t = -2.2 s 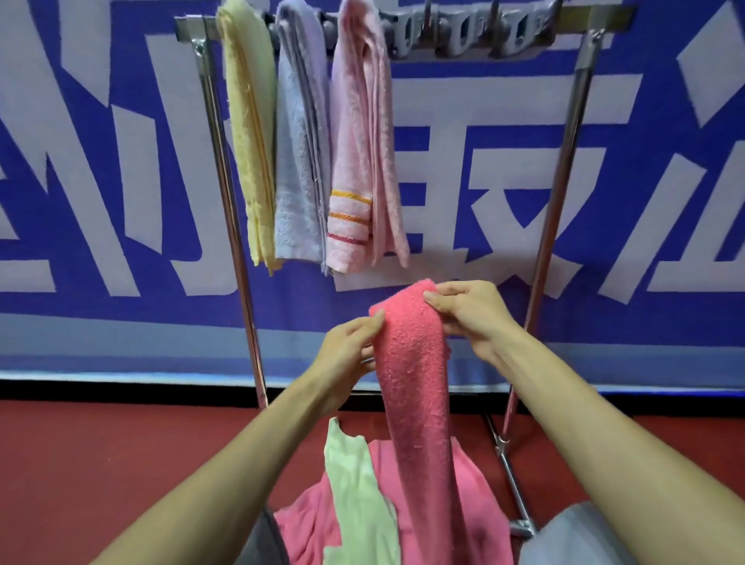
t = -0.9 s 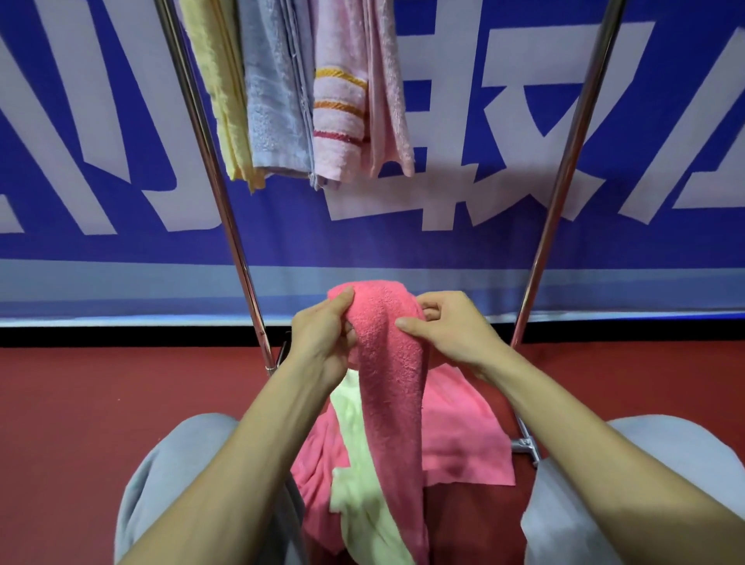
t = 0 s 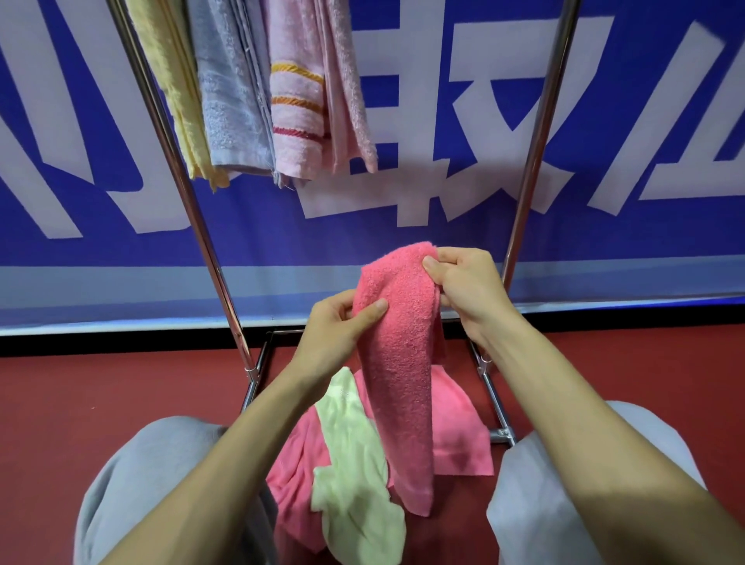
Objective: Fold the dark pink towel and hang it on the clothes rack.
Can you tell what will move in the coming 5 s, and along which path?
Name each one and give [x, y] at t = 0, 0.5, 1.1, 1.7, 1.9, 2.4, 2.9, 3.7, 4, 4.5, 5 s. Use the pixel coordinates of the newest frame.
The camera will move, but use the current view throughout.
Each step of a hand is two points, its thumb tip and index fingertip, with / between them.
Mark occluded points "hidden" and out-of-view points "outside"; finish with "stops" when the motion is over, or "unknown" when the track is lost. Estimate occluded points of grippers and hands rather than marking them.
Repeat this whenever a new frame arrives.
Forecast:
dark pink towel: [398, 355] [371, 394] [389, 351] [390, 381] [371, 374] [375, 352] [434, 257] [388, 128] [375, 68] [398, 79] [402, 115]
left hand: [385, 304]/[392, 301] [342, 286]/[350, 295] [350, 281]/[358, 290] [369, 287]/[377, 284] [371, 288]/[377, 287] [376, 236]/[384, 253] [413, 10]/[394, 38] outside outside outside outside
right hand: [424, 263]/[407, 265] [379, 271]/[387, 318] [386, 279]/[380, 278] [403, 302]/[400, 276] [404, 301]/[402, 290] [433, 228]/[428, 242] [415, 71]/[390, 108] outside outside outside outside

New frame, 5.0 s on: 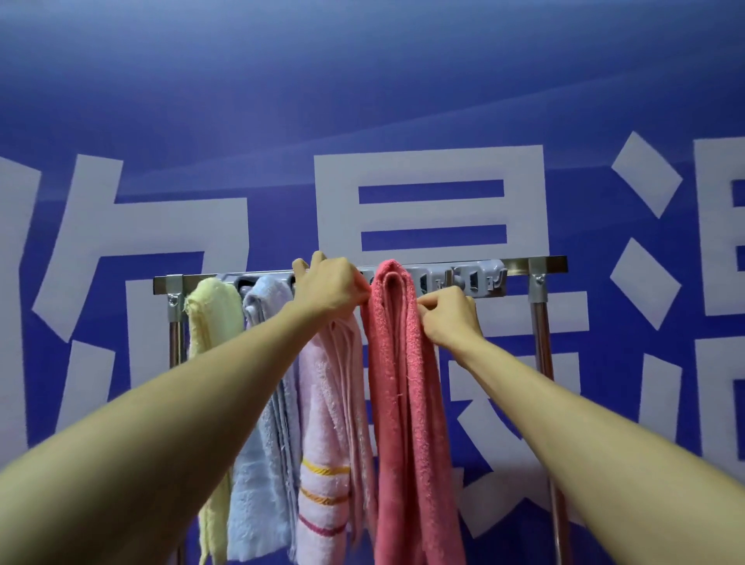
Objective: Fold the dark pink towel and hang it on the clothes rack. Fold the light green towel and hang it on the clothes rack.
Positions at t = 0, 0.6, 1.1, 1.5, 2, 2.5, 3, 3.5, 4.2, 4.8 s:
dark pink towel: [407, 402] outside stops
left hand: [371, 287]/[361, 302] [413, 499]/[435, 472] outside outside outside outside outside outside outside outside
right hand: [410, 300]/[405, 322] [473, 405]/[459, 414] outside outside outside outside outside outside outside outside

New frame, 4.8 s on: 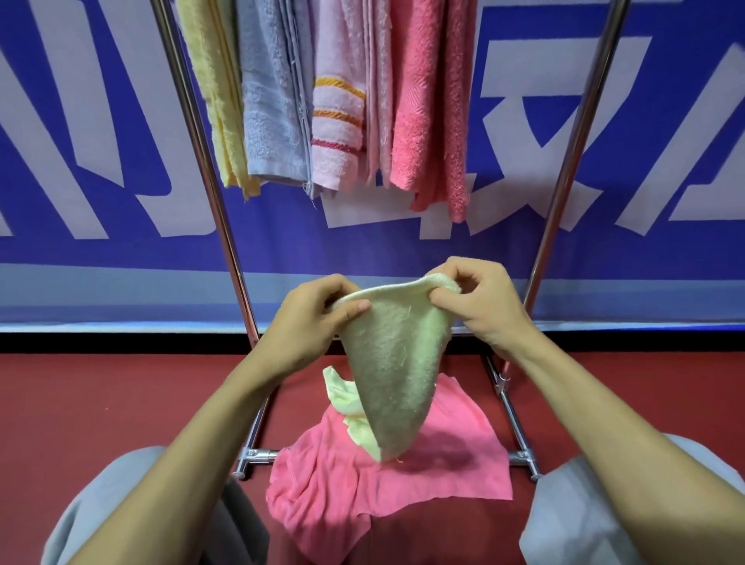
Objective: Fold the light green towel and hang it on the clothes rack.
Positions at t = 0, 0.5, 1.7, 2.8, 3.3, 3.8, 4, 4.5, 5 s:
light green towel: [393, 361] [383, 359] [363, 380] [373, 401] [391, 399] [375, 390] [365, 382] [354, 360] [389, 299]
left hand: [369, 300]/[363, 311] [349, 270]/[362, 279] [334, 284]/[340, 283] [372, 301]/[371, 302] [396, 311]/[400, 306] [377, 305]/[395, 308] [364, 295]/[378, 301] [309, 277]/[320, 276] [330, 208]/[337, 202]
right hand: [431, 298]/[437, 298] [413, 328]/[454, 330] [403, 309]/[400, 312] [387, 319]/[390, 320] [393, 306]/[399, 312] [382, 349]/[384, 319] [386, 345]/[401, 346] [423, 320]/[427, 328] [474, 208]/[468, 205]

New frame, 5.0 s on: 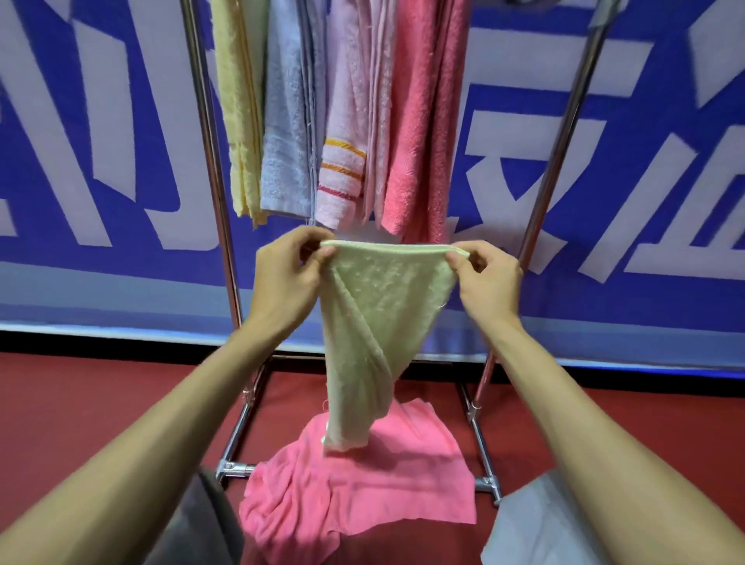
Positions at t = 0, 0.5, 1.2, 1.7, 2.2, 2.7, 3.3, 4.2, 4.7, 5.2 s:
light green towel: [372, 326] [387, 242] [411, 239] [378, 302] [370, 420] [365, 429] [354, 445] [366, 446] [378, 434] [372, 441]
left hand: [330, 246]/[336, 241] [309, 18]/[327, 14] [326, 11]/[339, 13] [317, 121]/[331, 122] [325, 325]/[331, 326] [328, 331]/[331, 330] [356, 335]/[357, 335] [338, 368]/[353, 308] [381, 360]/[364, 306] [387, 346]/[382, 337]
right hand: [448, 253]/[444, 251] [505, 31]/[493, 32] [529, 5]/[521, 11] [469, 120]/[462, 122] [418, 316]/[417, 321] [416, 323]/[415, 321] [379, 343]/[367, 343] [383, 336]/[379, 335] [403, 332]/[388, 333] [396, 345]/[393, 345]

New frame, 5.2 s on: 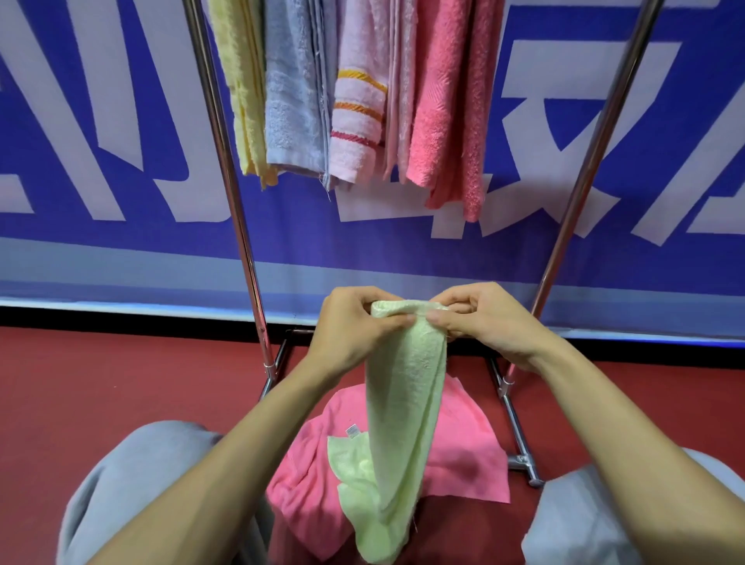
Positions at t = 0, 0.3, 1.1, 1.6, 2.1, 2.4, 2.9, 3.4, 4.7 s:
light green towel: [400, 425] [401, 409] [450, 202] [490, 184] [439, 203] [440, 214] [447, 223] [402, 259] [456, 310]
left hand: [415, 319]/[410, 309] [411, 307]/[403, 290] outside outside outside outside outside outside [451, 133]/[480, 170]
right hand: [425, 317]/[422, 318] [431, 299]/[430, 295] outside outside outside outside outside [426, 19]/[411, 39] [525, 61]/[515, 61]

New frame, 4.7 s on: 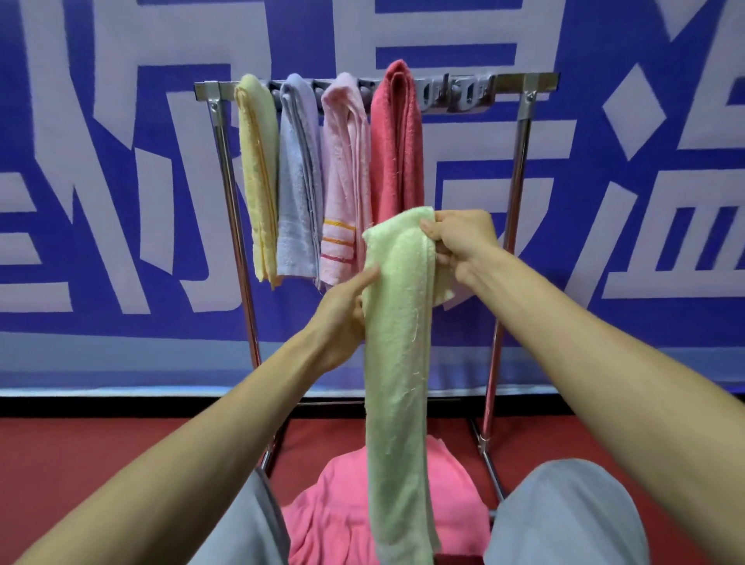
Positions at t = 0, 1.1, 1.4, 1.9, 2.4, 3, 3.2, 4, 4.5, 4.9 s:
light green towel: [398, 367] [407, 367] [393, 350] [402, 356] [393, 361] [390, 346] [400, 347] [402, 346] [463, 302] [452, 244]
left hand: [383, 270]/[402, 286] [390, 245]/[390, 247] [354, 265]/[354, 265] [393, 288]/[399, 298] [399, 254]/[401, 256] [360, 265]/[362, 277] [369, 268]/[373, 281] [416, 251]/[423, 254] [438, 211]/[441, 221] [462, 176]/[475, 186]
right hand: [421, 229]/[418, 227] [411, 294]/[408, 298] [395, 269]/[401, 273] [409, 249]/[419, 257] [432, 248]/[404, 268] [379, 257]/[386, 260] [394, 255]/[399, 253] [423, 229]/[409, 254] [463, 202]/[440, 215] [498, 150]/[486, 148]

